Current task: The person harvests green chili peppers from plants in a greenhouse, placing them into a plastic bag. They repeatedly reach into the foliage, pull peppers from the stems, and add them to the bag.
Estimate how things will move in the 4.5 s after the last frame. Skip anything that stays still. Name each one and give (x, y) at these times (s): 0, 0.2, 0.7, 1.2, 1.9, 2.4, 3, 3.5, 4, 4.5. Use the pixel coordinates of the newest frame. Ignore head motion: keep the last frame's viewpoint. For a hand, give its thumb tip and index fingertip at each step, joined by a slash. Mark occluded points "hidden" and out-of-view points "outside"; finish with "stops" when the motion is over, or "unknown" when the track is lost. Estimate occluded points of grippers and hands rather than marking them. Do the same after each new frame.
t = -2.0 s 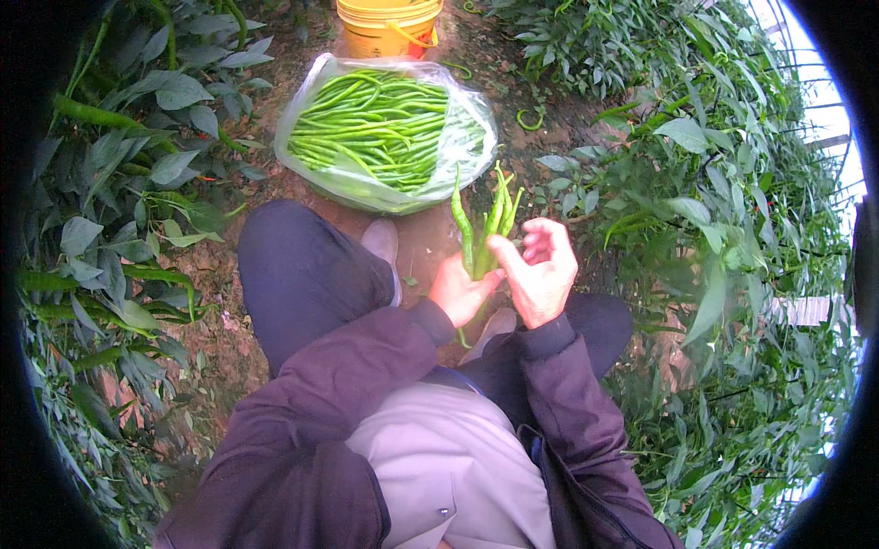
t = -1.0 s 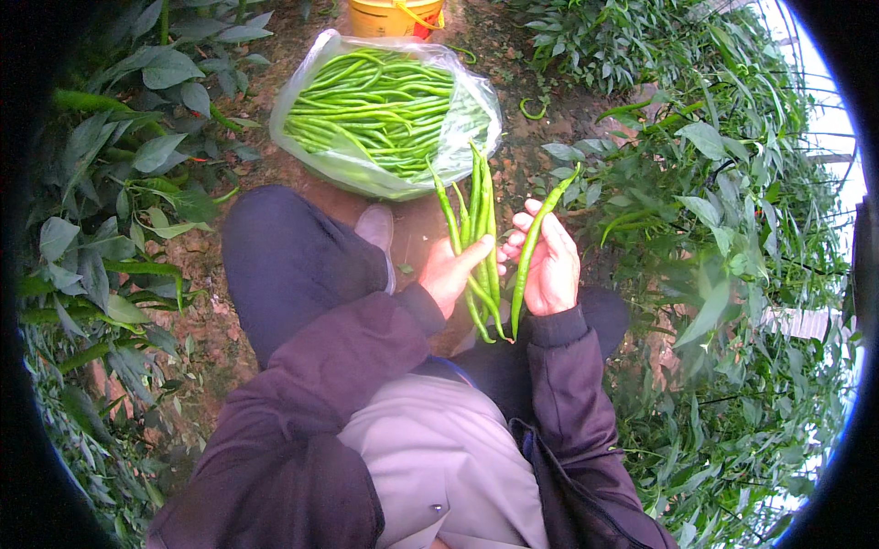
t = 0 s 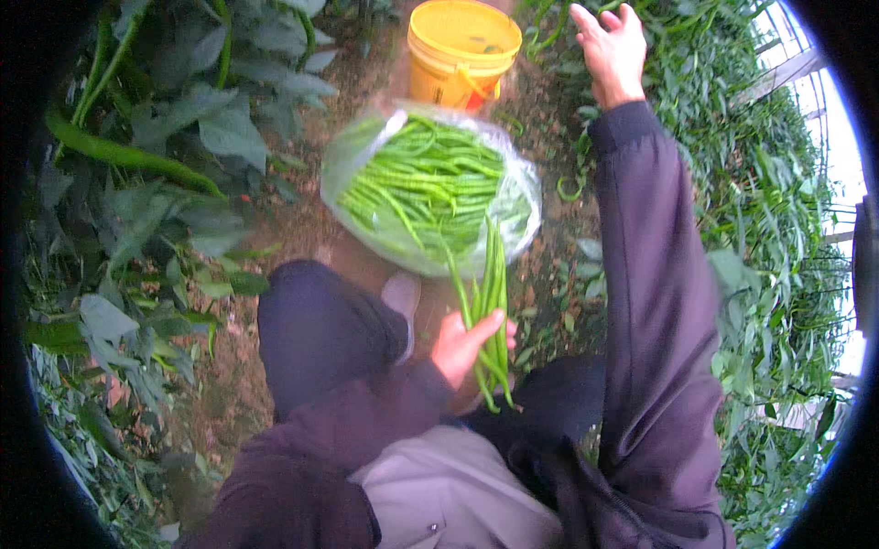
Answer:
bunch of green chili peppers: (489, 309) (488, 309) (501, 327) (510, 303) (498, 324) (511, 306) (492, 328) (510, 321) (466, 313) (476, 290)
pair of curved green chilies: hidden hidden hidden hidden (523, 339) (526, 317) (548, 340) (557, 307) (561, 277) (572, 19)
left hand: (499, 314)/(505, 319) (504, 318)/(508, 316) (512, 339)/(518, 330) (506, 349)/(498, 304) (493, 316)/(506, 315) (505, 338)/(500, 294) (494, 314)/(513, 302) (509, 333)/(522, 322) (474, 305)/(483, 294) (481, 290)/(492, 286)
right hand: (591, 8)/outside (537, 167)/(538, 161) (506, 330)/(520, 307) (496, 327)/(511, 305) (528, 314)/(519, 300) (498, 326)/(502, 325) (564, 297)/(556, 298) (533, 295)/(533, 298) (570, 257)/(556, 252) (589, 1)/outside

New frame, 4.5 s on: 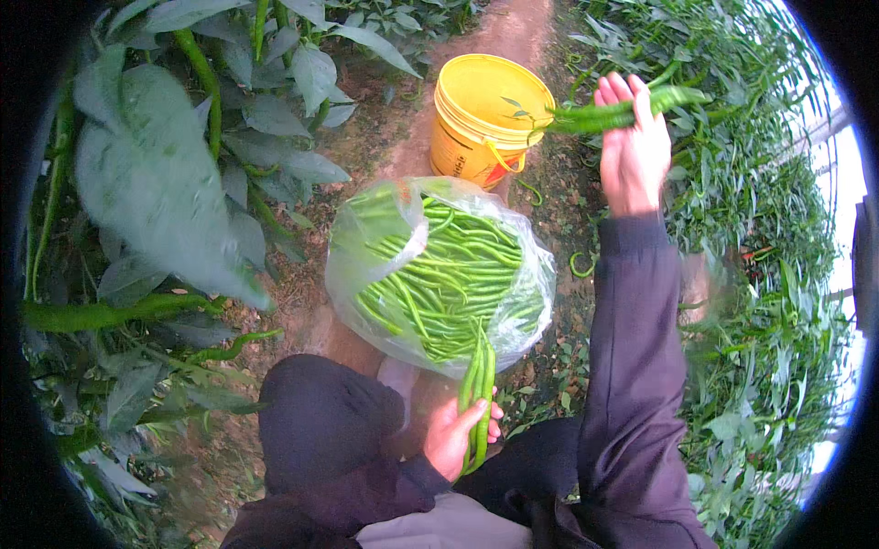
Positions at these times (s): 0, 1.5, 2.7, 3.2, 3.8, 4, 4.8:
bunch of green chili peppers: (478, 398) (467, 422) (464, 434) (469, 430) (472, 434) (473, 428) (501, 426)
long green chili pepper: hidden (514, 408) (545, 407) (527, 421) (531, 435) (521, 446) hidden
left hand: (483, 401)/(494, 393) (490, 451)/(492, 436) (494, 456)/(483, 443) (493, 457)/(491, 443) (494, 446)/(500, 438) (495, 442)/(493, 433) (506, 467)/(504, 458)
right hand: (643, 94)/(629, 81) (527, 393)/(515, 367) (584, 387)/(556, 379) (575, 395)/(553, 374) (545, 404)/(546, 382) (523, 413)/(528, 394) (507, 415)/(515, 376)

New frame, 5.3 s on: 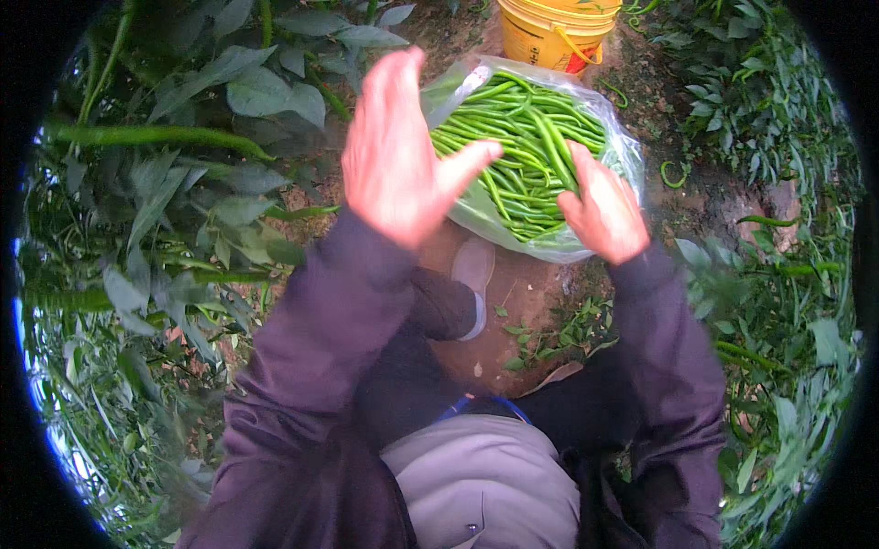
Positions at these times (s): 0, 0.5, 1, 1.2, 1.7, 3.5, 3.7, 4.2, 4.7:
bunch of green chili peppers: (556, 151) (474, 130) hidden hidden hidden hidden hidden hidden hidden
clear plastic bag of chilies: (529, 158) (508, 125) (495, 128) (493, 128) hidden hidden (490, 131) stops
left hand: (480, 150)/(434, 83) (371, 54)/(383, 68) (373, 63)/(382, 73) (374, 64)/(384, 73) unknown
right hand: (568, 191)/(566, 147) (457, 143)/(462, 106) (482, 145)/(480, 132) (469, 159)/(462, 145) (456, 188)/(449, 171) (451, 186)/(440, 164) stops

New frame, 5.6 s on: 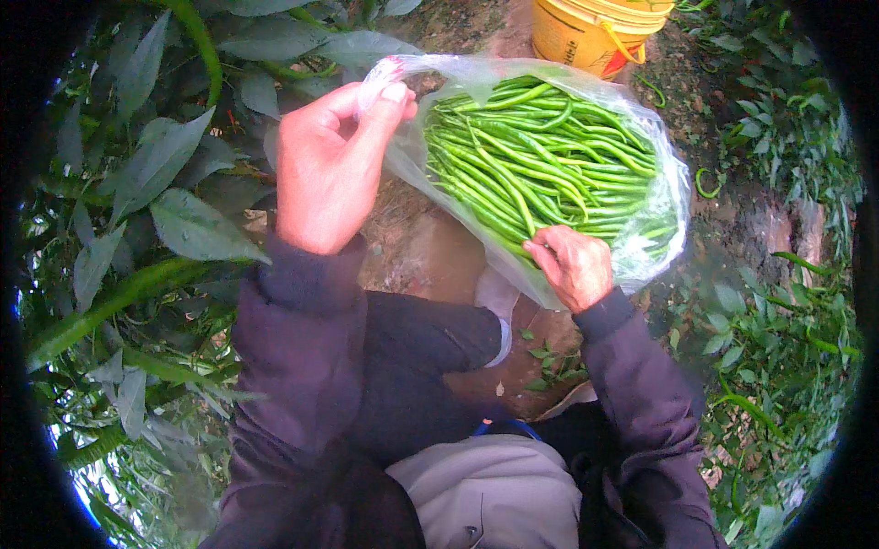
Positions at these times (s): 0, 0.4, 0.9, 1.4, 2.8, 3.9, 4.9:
clear plastic bag of chilies: (538, 172) (498, 112) stops
left hand: (401, 95)/(406, 98) (434, 75)/(394, 32) (747, 358)/(751, 321) outside outside/(619, 544) (805, 385)/(817, 379) (777, 390)/(805, 373)
right hand: (533, 248)/(544, 247) (551, 354)/(559, 351) (559, 410)/(568, 409) (685, 423)/(690, 415) (737, 381)/(736, 376) (692, 397)/(692, 390) (736, 445)/(743, 442)

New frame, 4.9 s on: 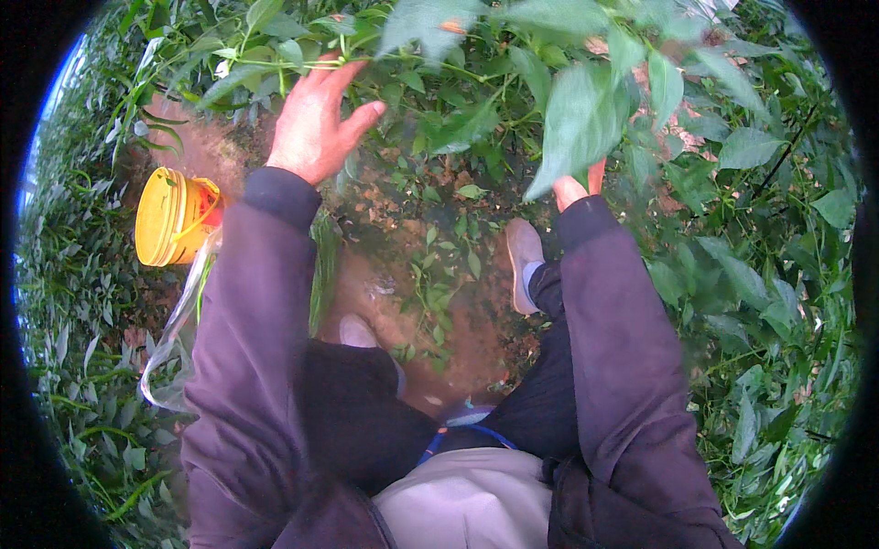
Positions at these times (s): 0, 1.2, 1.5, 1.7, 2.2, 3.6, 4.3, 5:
small green chili pepper: hidden hidden (434, 277) (343, 287) hidden hidden hidden hidden
long green chili pepper: hidden hidden hidden hidden hidden (610, 107) (634, 131) (654, 151)
leafy chili plant branch: hidden hidden hidden hidden hidden (579, 14) (567, 19) (539, 6)
left hand: (376, 106)/(358, 60) (476, 213)/(466, 188) (428, 305)/(413, 287) (339, 315)/(350, 315) (155, 247)/(154, 238) (574, 68)/(574, 22) (569, 23)/(556, 35) (538, 5)/(532, 12)
right hand: (552, 123)/(558, 108) (528, 177)/(518, 186) (434, 217)/(417, 230) (392, 250)/(381, 246) (565, 204)/(562, 194) (459, 76)/(498, 37) (582, 50)/(585, 44) (702, 73)/(688, 73)

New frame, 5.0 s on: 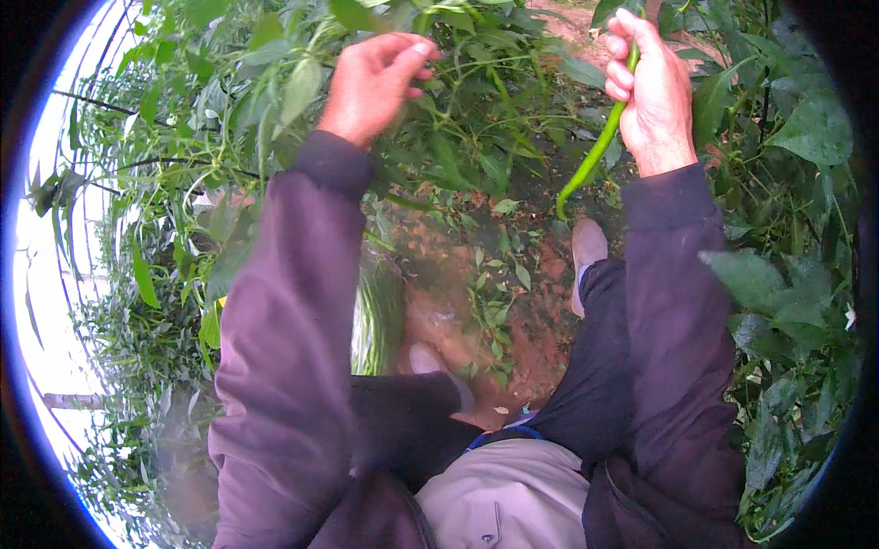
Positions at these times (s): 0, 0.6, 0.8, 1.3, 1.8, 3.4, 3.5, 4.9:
long green chili pepper: (604, 137) (594, 139) (605, 135) (605, 169) (606, 220) (614, 158) (615, 160) hidden
leafy chili plant branch: (429, 48) (387, 74) (358, 89) (364, 93) hidden (288, 112) (281, 113) (331, 128)
left hand: (427, 47)/(434, 51) (372, 61)/(384, 65) (336, 74)/(348, 75) (331, 44)/(340, 43) (328, 36)/(338, 32) (251, 89)/(257, 84) (248, 92)/(255, 87) (307, 119)/(313, 122)
right hand: (625, 18)/(611, 27) (564, 49)/(562, 50) (572, 45)/(567, 46) (545, 107)/(541, 109) (554, 169)/(559, 182) (527, 137)/(525, 122) (527, 139)/(526, 124) (508, 116)/(511, 114)

